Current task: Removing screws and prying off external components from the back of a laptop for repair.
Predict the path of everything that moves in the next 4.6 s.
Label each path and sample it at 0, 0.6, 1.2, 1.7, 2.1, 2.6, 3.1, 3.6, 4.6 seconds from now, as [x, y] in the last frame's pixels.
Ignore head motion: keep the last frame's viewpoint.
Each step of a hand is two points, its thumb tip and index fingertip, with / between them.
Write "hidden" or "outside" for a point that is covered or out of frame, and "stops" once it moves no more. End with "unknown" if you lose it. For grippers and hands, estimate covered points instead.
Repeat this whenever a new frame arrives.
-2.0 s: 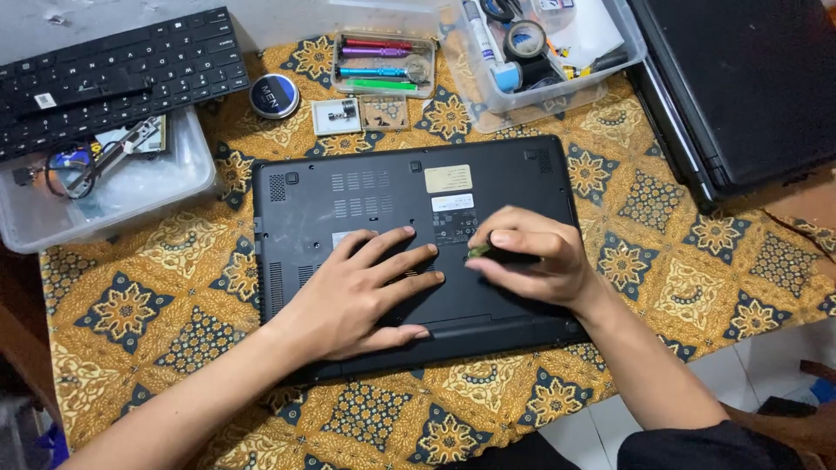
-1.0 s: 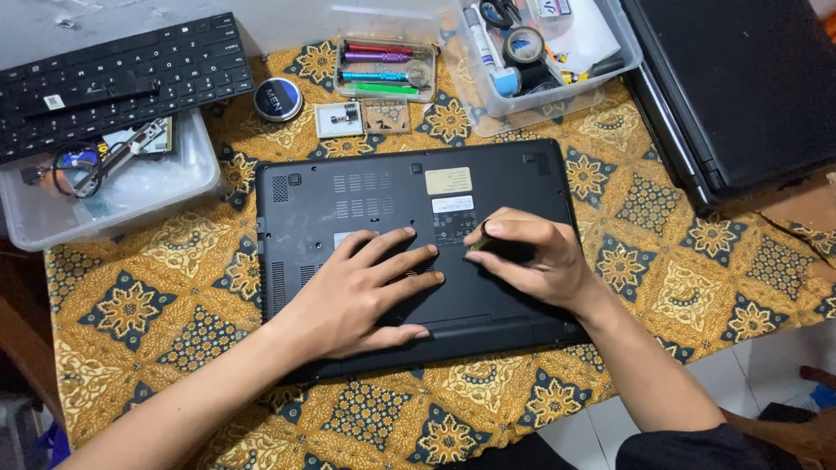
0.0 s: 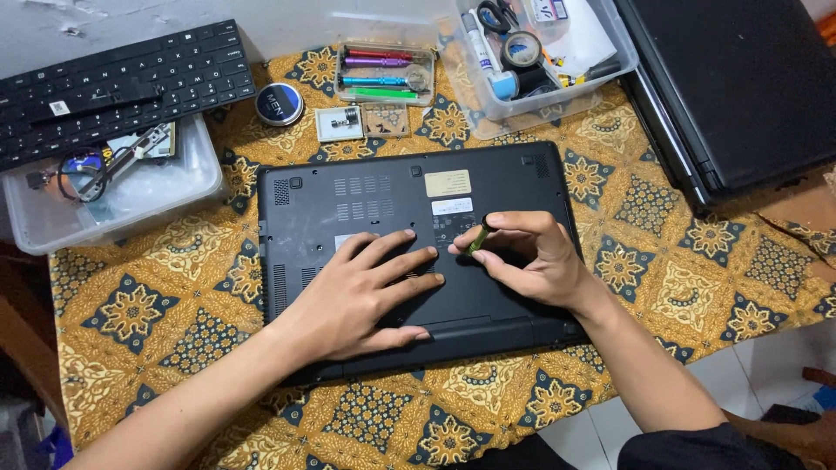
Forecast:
green precision screwdriver: [478, 239] [552, 180] [576, 179] hidden hidden hidden hidden hidden hidden
left hand: [429, 335]/[437, 281] [428, 335]/[436, 281] [427, 326]/[440, 273] [423, 325]/[435, 272] [416, 324]/[429, 272] [415, 326]/[428, 273] [377, 81]/[385, 72] [392, 86]/[382, 84] [388, 73]/[384, 81]
right hand: [473, 255]/[485, 219] [540, 194]/[587, 129] [580, 201]/[586, 182] [477, 102]/[453, 96] [429, 83]/[423, 87] [421, 90]/[424, 84] [423, 71]/[425, 75] [415, 92]/[421, 77] [428, 97]/[430, 85]

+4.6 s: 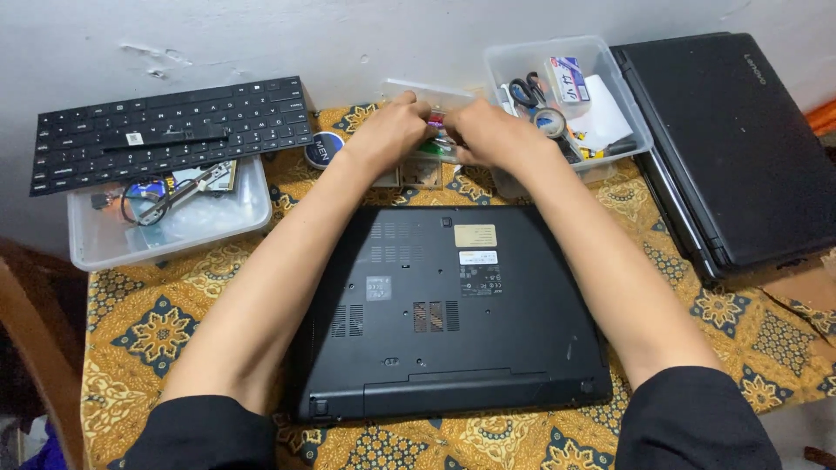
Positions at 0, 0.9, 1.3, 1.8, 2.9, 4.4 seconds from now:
black precision screwdriver: hidden hidden hidden hidden [441, 266] [438, 248]
clear suction cup with metal ring: hidden [454, 122] [464, 203] [459, 284] [478, 280] [465, 255]
left hand: [424, 131]/[419, 137] [438, 128]/[452, 116] [457, 192]/[468, 179] [454, 283]/[461, 279] [453, 271]/[465, 263] [456, 250]/[460, 242]
right hand: [460, 155]/[461, 145] [465, 120]/[466, 91] [478, 194]/[475, 173] [466, 276]/[461, 259] [479, 269]/[477, 262] [472, 260]/[470, 246]

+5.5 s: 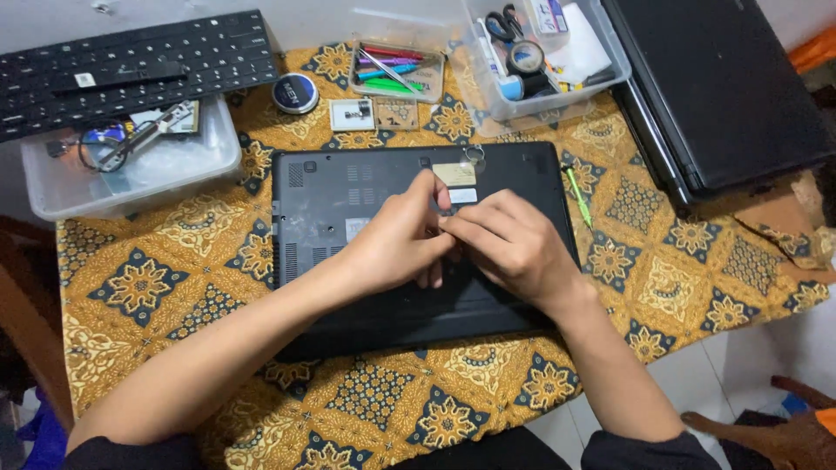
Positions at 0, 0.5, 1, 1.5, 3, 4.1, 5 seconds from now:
black precision screwdriver: [440, 217] [514, 203] [498, 222] [488, 233] [483, 229] stops
left hand: [454, 235]/[450, 212] [387, 214]/[378, 195] [379, 214]/[378, 195] [379, 212]/[379, 196] [391, 227]/[395, 203] [442, 291]/[454, 253] [432, 287]/[455, 251]
right hand: [455, 229]/[444, 227] [496, 230]/[530, 168] [485, 232]/[506, 190] [477, 237]/[490, 210] [476, 236]/[477, 214] [485, 234]/[488, 207] [483, 237]/[488, 209]

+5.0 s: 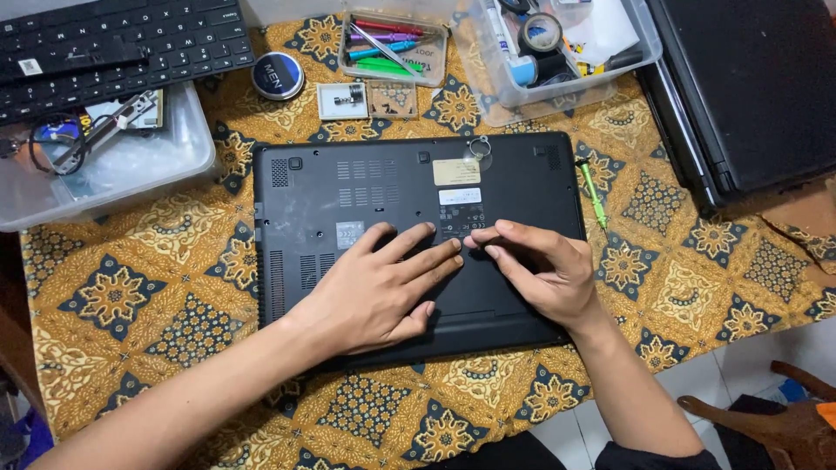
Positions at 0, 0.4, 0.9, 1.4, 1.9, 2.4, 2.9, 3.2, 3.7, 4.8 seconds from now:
black precision screwdriver: [485, 242] [486, 245] [479, 244] [486, 244] [486, 245] [485, 246] [482, 247] [485, 243] [485, 250] [538, 208]
right hand: [486, 250]/[493, 223] [486, 254]/[490, 235] [480, 255]/[479, 234] [484, 252]/[486, 236] [488, 251]/[488, 235] [487, 251]/[486, 238] [488, 253]/[485, 236] [483, 249]/[483, 230] [481, 253]/[481, 242] [536, 210]/[562, 167]

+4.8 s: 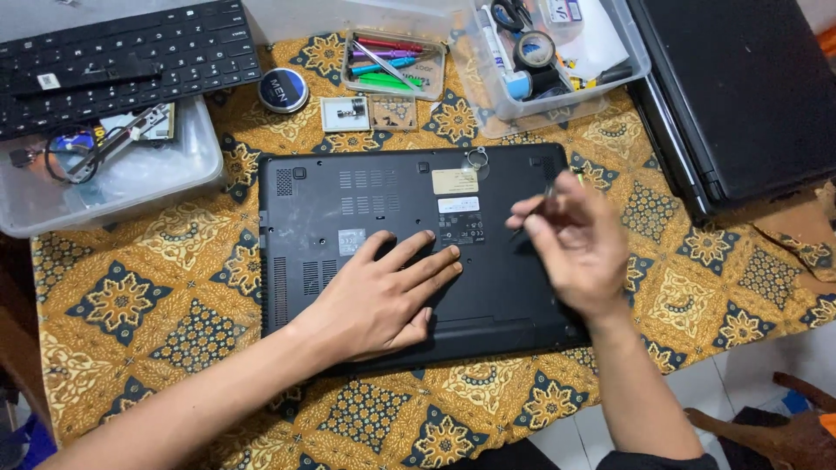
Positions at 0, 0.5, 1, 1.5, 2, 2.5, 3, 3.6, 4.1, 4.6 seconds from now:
black precision screwdriver: [533, 213] [500, 156] [526, 201] hidden hidden hidden [502, 203] stops
clear suction cup with metal ring: [477, 162] [474, 160] [490, 205] [469, 253] [458, 274] [453, 276] [514, 241] [527, 226] [465, 194] [459, 96]
left hand: [424, 313]/[455, 268] [432, 316]/[451, 269] [434, 317]/[449, 270] [433, 314]/[451, 271] [446, 286]/[445, 264] [438, 275]/[438, 269] [455, 262]/[451, 263] [467, 255]/[464, 258] [412, 226]/[417, 213] [406, 230]/[410, 218]
right hand: [532, 217]/[556, 175] [470, 167]/[485, 148] [493, 204]/[492, 192] [481, 252]/[473, 245] [464, 264]/[457, 253] [463, 265]/[454, 254] [530, 229]/[524, 218] [540, 215]/[538, 204] [478, 186]/[471, 178] [459, 100]/[450, 95]

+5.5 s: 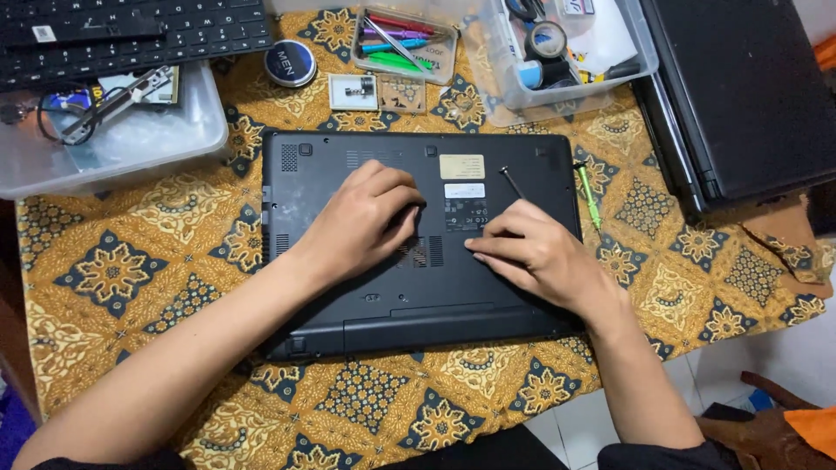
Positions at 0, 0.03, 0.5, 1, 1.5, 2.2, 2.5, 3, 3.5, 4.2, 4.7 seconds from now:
black precision screwdriver: [513, 185] [513, 185] [513, 185] [513, 185] [513, 185] [513, 185] [513, 185] [513, 185] [501, 196] [483, 208] [483, 209]
right hand: [479, 251]/[472, 249] [479, 251]/[473, 250] [469, 249]/[476, 248] [482, 243]/[483, 246] [476, 247]/[473, 236] [483, 246]/[482, 241] [473, 245]/[477, 242] [503, 223]/[509, 217] [502, 209]/[497, 202] [479, 202]/[478, 204] [482, 201]/[477, 204]

